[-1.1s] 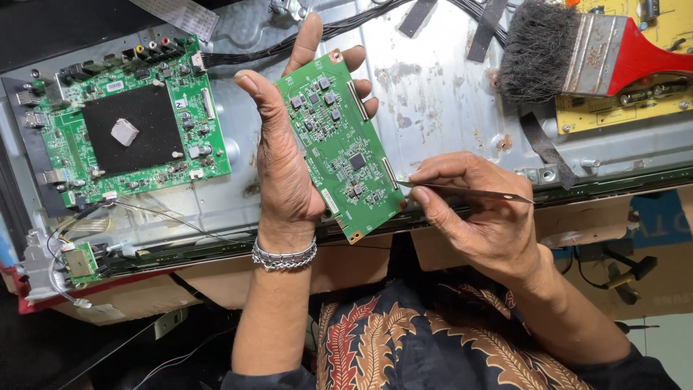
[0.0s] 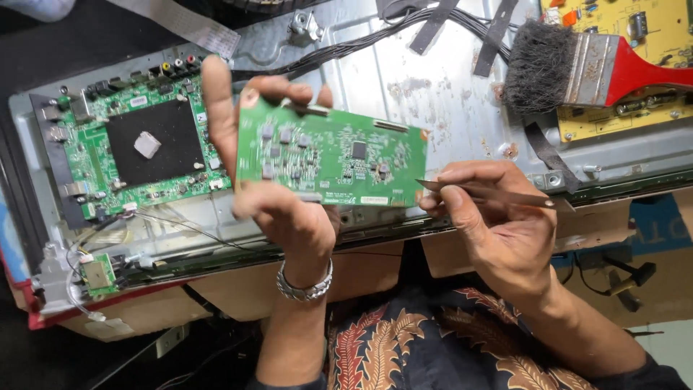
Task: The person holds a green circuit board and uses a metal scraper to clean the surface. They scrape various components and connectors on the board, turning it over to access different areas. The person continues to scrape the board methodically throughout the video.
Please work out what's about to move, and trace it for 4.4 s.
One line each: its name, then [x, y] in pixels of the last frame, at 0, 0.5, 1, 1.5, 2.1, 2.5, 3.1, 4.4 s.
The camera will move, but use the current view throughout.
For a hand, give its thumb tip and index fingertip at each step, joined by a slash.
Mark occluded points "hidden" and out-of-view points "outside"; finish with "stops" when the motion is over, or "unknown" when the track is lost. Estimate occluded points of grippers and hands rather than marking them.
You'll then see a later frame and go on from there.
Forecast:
small rectangular green circuit board: [330, 155] [360, 213] [401, 205] [418, 181] stops
metal scraper blade: [485, 194] [472, 178] [490, 160] [486, 135] [473, 136] [472, 134] [475, 132] [468, 169]
left hand: [253, 207]/[252, 196] [396, 253]/[304, 263] [435, 239]/[415, 256] [447, 223]/[456, 210] [440, 219]/[451, 212] [441, 218]/[452, 212] [439, 219]/[449, 214] [447, 216]/[454, 207]
right hand: [445, 191]/[445, 178] [425, 188]/[417, 185] [441, 166]/[439, 171] [438, 150]/[440, 150] [430, 151]/[437, 147] [432, 150]/[436, 146] [431, 148]/[435, 148] [450, 148]/[428, 156]

